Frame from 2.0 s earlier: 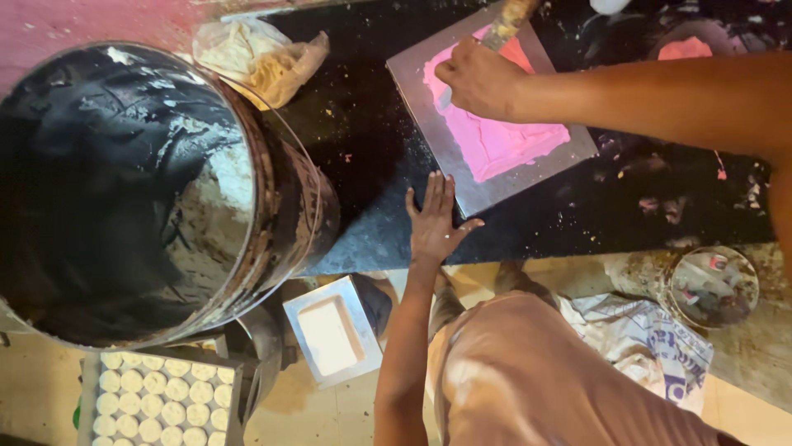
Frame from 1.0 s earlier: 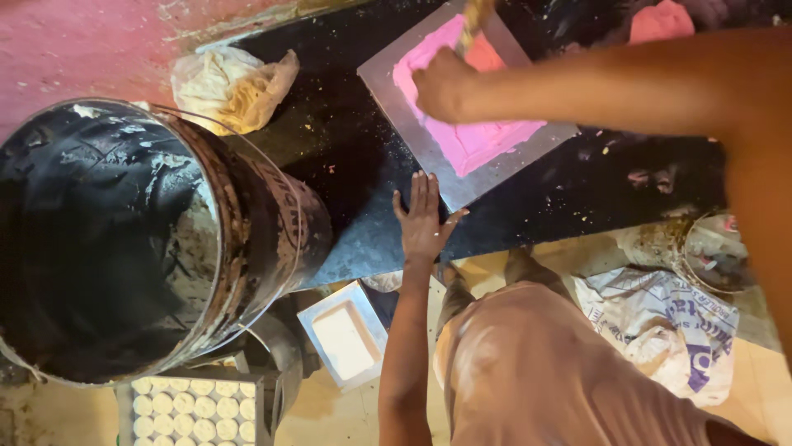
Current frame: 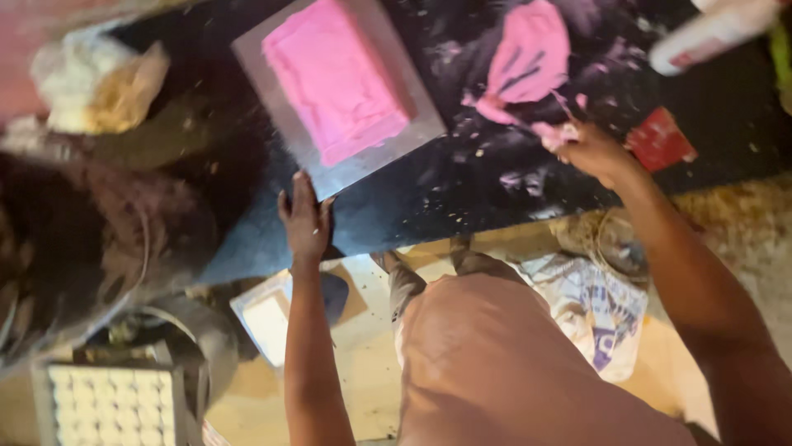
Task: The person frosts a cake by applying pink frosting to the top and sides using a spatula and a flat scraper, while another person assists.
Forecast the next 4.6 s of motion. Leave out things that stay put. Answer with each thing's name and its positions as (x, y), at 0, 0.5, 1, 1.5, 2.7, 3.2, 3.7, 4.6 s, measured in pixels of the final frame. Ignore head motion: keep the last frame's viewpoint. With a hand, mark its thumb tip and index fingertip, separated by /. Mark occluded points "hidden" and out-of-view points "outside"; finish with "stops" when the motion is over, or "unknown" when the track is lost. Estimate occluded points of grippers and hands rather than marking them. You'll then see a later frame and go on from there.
long metal spatula with wooden handle: (574, 141) (329, 85) (309, 61) (289, 22) (574, 128) hidden hidden (467, 109)
right hand: (546, 133)/(541, 130) (335, 131)/(326, 120) (316, 97)/(315, 90) (295, 69)/(302, 65) (544, 122)/(546, 128) (291, 69)/(288, 61) (273, 47)/(275, 42) (453, 121)/(424, 108)

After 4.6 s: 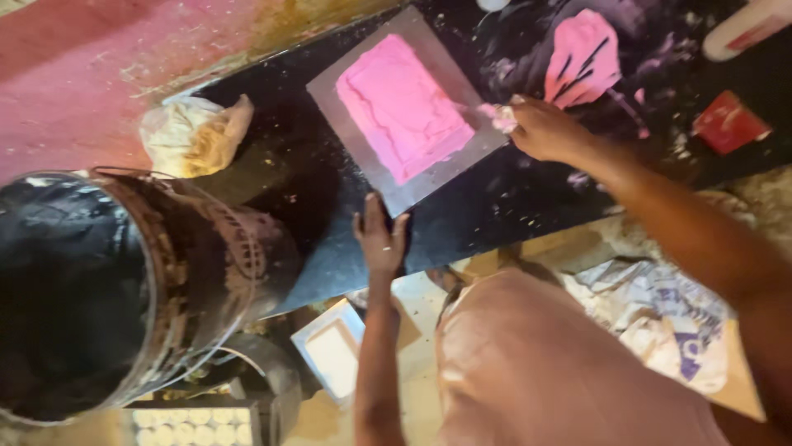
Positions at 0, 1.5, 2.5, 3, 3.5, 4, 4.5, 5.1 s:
pink frosted cake on silver board: (403, 108) (410, 124) (391, 106) (393, 108) (395, 110) (400, 107) (400, 107) (410, 106)
long metal spatula with wooden handle: (525, 124) (628, 117) (400, 119) (374, 78) (391, 117) (465, 85) (618, 124) (531, 164)
left hand: (400, 218)/(371, 198) (399, 222)/(366, 207) (385, 204)/(357, 190) (384, 205)/(356, 192) (386, 207)/(355, 195) (385, 208)/(355, 196) (388, 208)/(359, 196) (367, 181)/(357, 167)
right hand: (512, 136)/(483, 128) (613, 113)/(603, 97) (399, 160)/(396, 152) (374, 118)/(373, 112) (402, 162)/(404, 157) (476, 127)/(479, 118) (610, 124)/(602, 112) (515, 139)/(510, 133)

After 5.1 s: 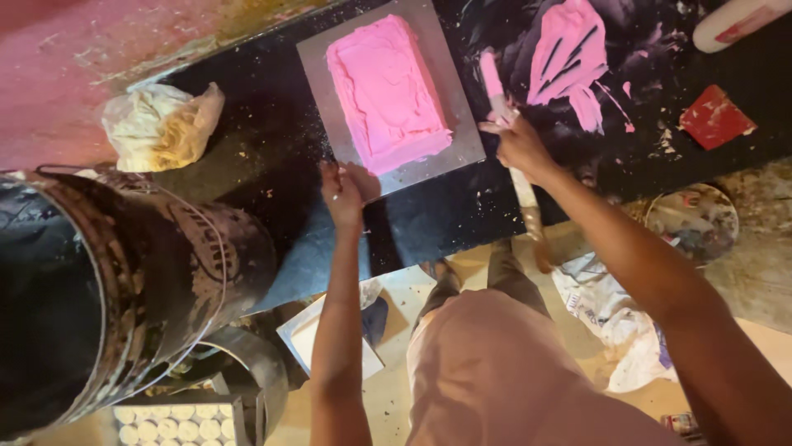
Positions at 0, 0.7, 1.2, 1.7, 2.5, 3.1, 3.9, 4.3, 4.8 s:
pink frosted cake on silver board: (387, 94) (361, 143) (391, 137) (390, 128) (365, 113) stops
long metal spatula with wooden handle: (515, 159) (465, 72) (552, 160) (534, 119) (553, 37) (535, 122) (405, 83) (363, 75) (333, 69)
left hand: (343, 175)/(333, 160) (332, 239)/(320, 240) (273, 174)/(287, 166) (309, 164)/(302, 157) (532, 149)/(535, 153) (502, 204)/(499, 196) (458, 200)/(442, 184) (379, 219)/(336, 204) (375, 218)/(336, 204)
right hand: (498, 132)/(494, 125) (439, 49)/(426, 36) (521, 134)/(507, 130) (508, 91)/(497, 86) (533, 113)/(517, 106) outside (389, 87)/(366, 54) (299, 75)/(299, 71) (303, 71)/(306, 70)

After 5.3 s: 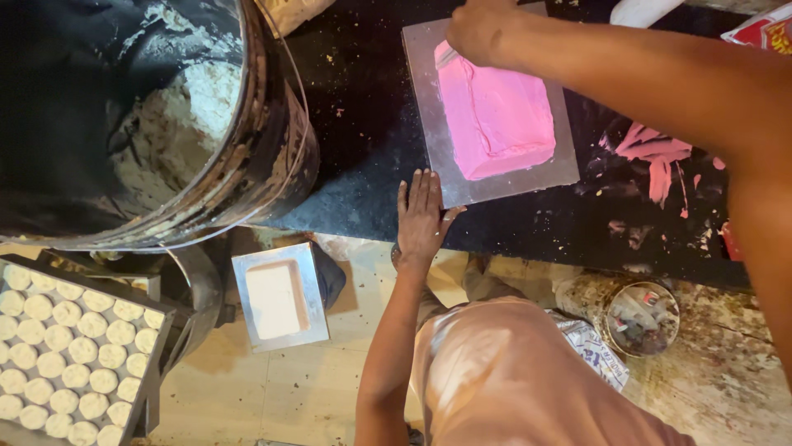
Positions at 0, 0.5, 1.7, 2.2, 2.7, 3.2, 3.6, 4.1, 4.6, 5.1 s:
pink frosted cake on silver board: (495, 107) (495, 107) (495, 107) (495, 107) (495, 107) (495, 107) (495, 107) (495, 107) (495, 107) (465, 125)
long metal spatula with wooden handle: (485, 25) (511, 64) (548, 106) (680, 102) (673, 289) (700, 337) (689, 278) (682, 184) (563, 5) (618, 203)
left hand: (463, 208)/(431, 174) (462, 208)/(428, 172) (458, 214)/(424, 183) (464, 218)/(431, 183) (458, 216)/(440, 184) outside/(733, 358) outside outside (446, 242)/(453, 230) (328, 106)/(362, 104)
right hand: (474, 44)/(476, 44) (484, 100)/(485, 100) (548, 158)/(558, 147) (652, 151)/(645, 138) (672, 265)/(679, 259) (688, 313)/(709, 288) (688, 265)/(697, 248) (667, 164)/(671, 132) (547, 5)/outside (606, 162)/(596, 163)

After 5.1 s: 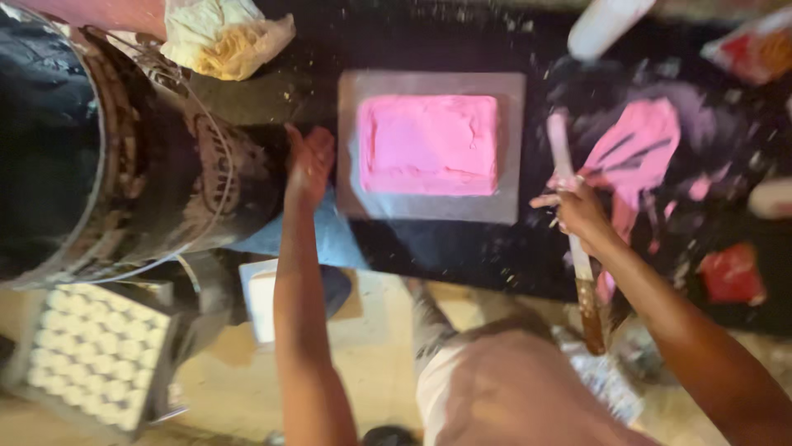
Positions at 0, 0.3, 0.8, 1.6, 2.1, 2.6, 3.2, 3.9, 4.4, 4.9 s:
pink frosted cake on silver board: (428, 145) (418, 141) (417, 96) (417, 96) (417, 96) (417, 96) (417, 96) (417, 96) (417, 96) (430, 105)
long metal spatula with wooden handle: (575, 228) (547, 172) (373, 36) (362, 45) (416, 94) (435, 108) (514, 64) (590, 297) (532, 368) (544, 257)
left hand: (287, 130)/(328, 127) (308, 184)/(317, 175) (387, 190)/(346, 157) (419, 227)/(368, 184) (417, 229)/(365, 186) (415, 230)/(362, 189) (419, 236)/(365, 194) (417, 224)/(381, 183) (407, 218)/(383, 180) (337, 66)/(314, 38)
right hand: (563, 186)/(555, 186) (526, 148)/(522, 146) (356, 62)/(358, 62) (365, 78)/(373, 78) (408, 137)/(409, 135) (438, 176)/(448, 157) (540, 127)/(517, 110) (582, 277)/(586, 267) (525, 344)/(533, 348) (562, 211)/(554, 205)

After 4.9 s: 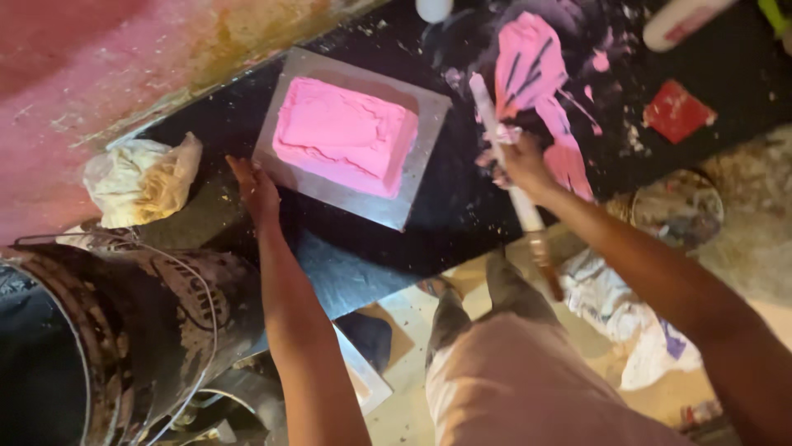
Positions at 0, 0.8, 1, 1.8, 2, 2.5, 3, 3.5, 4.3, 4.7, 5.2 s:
pink frosted cake on silver board: (345, 136) (341, 162) (346, 146) (346, 146) (346, 146) (346, 146) (346, 146) (346, 146) (334, 156) (354, 165) (342, 160)
long metal spatula with wooden handle: (515, 183) (511, 174) (508, 177) (430, 118) (421, 127) (402, 177) (487, 144) (456, 169) (366, 53) (476, 134) (408, 128)
left hand: (253, 161)/(222, 155) (333, 250)/(309, 257) (339, 245)/(300, 252) (331, 243)/(302, 239) (329, 243)/(302, 240) (338, 241)/(303, 237) (466, 233)/(471, 229) (451, 243)/(456, 239) (350, 251)/(347, 243) (272, 224)/(275, 214) (362, 259)/(323, 248)
right hand: (500, 139)/(490, 139) (505, 185)/(495, 179) (489, 179)/(477, 155) (424, 126)/(417, 108) (419, 140)/(409, 126) (397, 183)/(395, 185) (504, 120)/(497, 109) (616, 103)/(632, 68) (371, 59)/(363, 58) (467, 139)/(469, 145) (408, 135)/(389, 116)

